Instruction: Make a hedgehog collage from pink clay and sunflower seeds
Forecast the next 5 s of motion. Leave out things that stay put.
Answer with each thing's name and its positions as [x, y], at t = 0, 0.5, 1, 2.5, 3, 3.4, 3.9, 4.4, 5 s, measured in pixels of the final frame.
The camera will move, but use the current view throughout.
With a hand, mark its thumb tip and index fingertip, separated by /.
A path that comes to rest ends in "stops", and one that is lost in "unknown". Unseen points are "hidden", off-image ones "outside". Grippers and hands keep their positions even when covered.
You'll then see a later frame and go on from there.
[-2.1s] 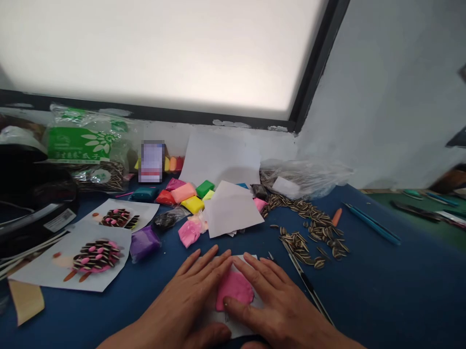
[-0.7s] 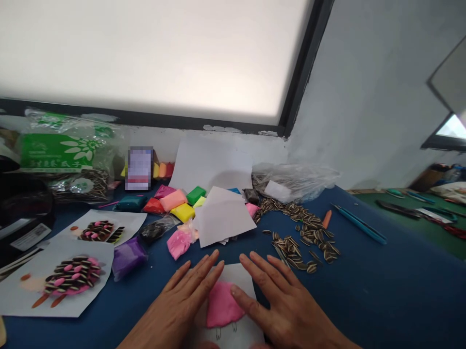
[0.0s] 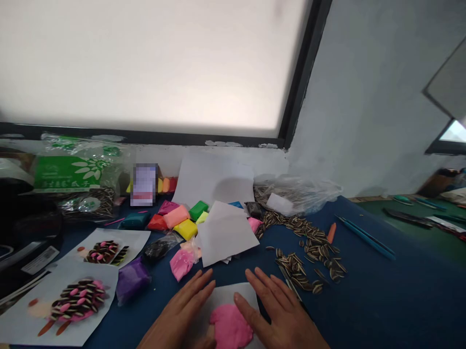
white paper with hedgehog drawing: [226, 324] [227, 331] [226, 331] [216, 332] [219, 332] [219, 332] [219, 332] [219, 337] [218, 338]
left hand: [204, 331]/[217, 283] outside/[218, 292] [185, 300]/[198, 274] outside/[220, 302] outside/[221, 303] outside/[221, 308] outside/[222, 311] outside/[221, 310] outside/[222, 309]
right hand: [239, 348]/[232, 292] [253, 298]/[247, 294] [253, 295]/[250, 290] outside/[212, 311] [221, 347]/[217, 306] [224, 345]/[220, 302] outside/[218, 308] outside/[214, 325] outside/[217, 344]

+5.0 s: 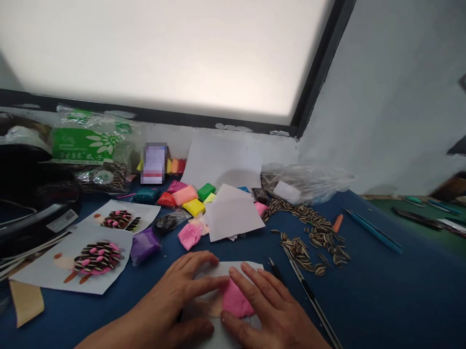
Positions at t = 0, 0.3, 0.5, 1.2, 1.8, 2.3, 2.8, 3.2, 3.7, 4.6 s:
white paper with hedgehog drawing: [224, 304] [224, 304] [224, 304] [225, 301] [227, 300] [228, 296] stops
left hand: [197, 318]/[228, 280] [194, 316]/[228, 279] [194, 318]/[228, 279] [196, 318]/[229, 281] [200, 313]/[227, 274] [212, 315]/[227, 272] stops
right hand: [231, 336]/[223, 308] [231, 329]/[221, 312] [230, 328]/[221, 312] [234, 324]/[221, 292] [234, 323]/[229, 270] [240, 314]/[233, 270] [243, 336]/[237, 276] [246, 338]/[240, 285] [244, 315]/[237, 274] [242, 309]/[234, 298]

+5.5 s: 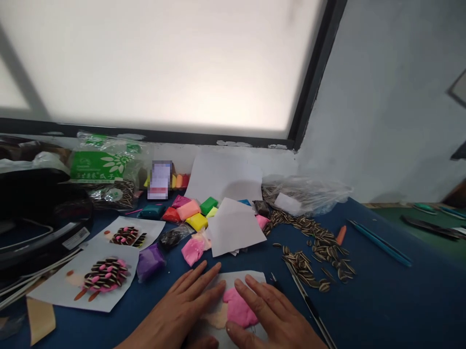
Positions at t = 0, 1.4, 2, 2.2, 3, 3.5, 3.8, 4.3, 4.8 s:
left hand: [212, 342]/[233, 282] [197, 343]/[233, 294] [199, 340]/[235, 292] [199, 342]/[235, 293] outside/[230, 285] outside/[232, 291] outside/[232, 288] outside/[230, 283] outside/[226, 284]
right hand: [239, 330]/[228, 319] outside/[221, 325] [226, 326]/[216, 316] [225, 332]/[215, 318] [232, 332]/[231, 310] [230, 329]/[226, 326] outside/[223, 313] outside/[219, 301] outside/[208, 307]

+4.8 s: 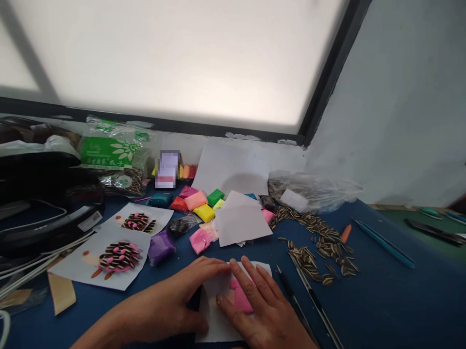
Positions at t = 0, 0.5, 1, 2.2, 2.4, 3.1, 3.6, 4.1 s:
left hand: [190, 330]/[234, 272] [193, 331]/[231, 277] [187, 331]/[227, 266] [190, 319]/[225, 266] [199, 319]/[231, 267] [225, 318]/[245, 277] unknown
right hand: outside/[216, 292] outside/[206, 289] [225, 342]/[226, 288] [240, 306]/[231, 281] [235, 315]/[230, 277] [257, 302]/[246, 269] [253, 309]/[242, 275] [244, 309]/[236, 278]

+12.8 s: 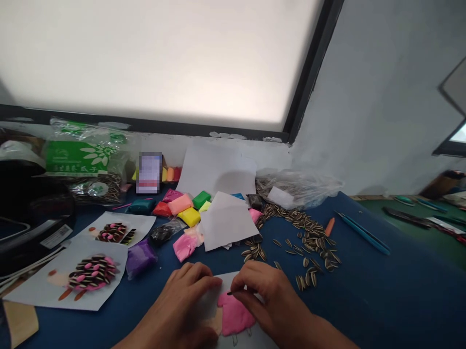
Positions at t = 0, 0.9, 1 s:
left hand: [195, 329]/[222, 293] [176, 321]/[225, 289] [173, 323]/[226, 288]
right hand: [235, 290]/[230, 301] [229, 289]/[222, 298] [230, 289]/[221, 298]

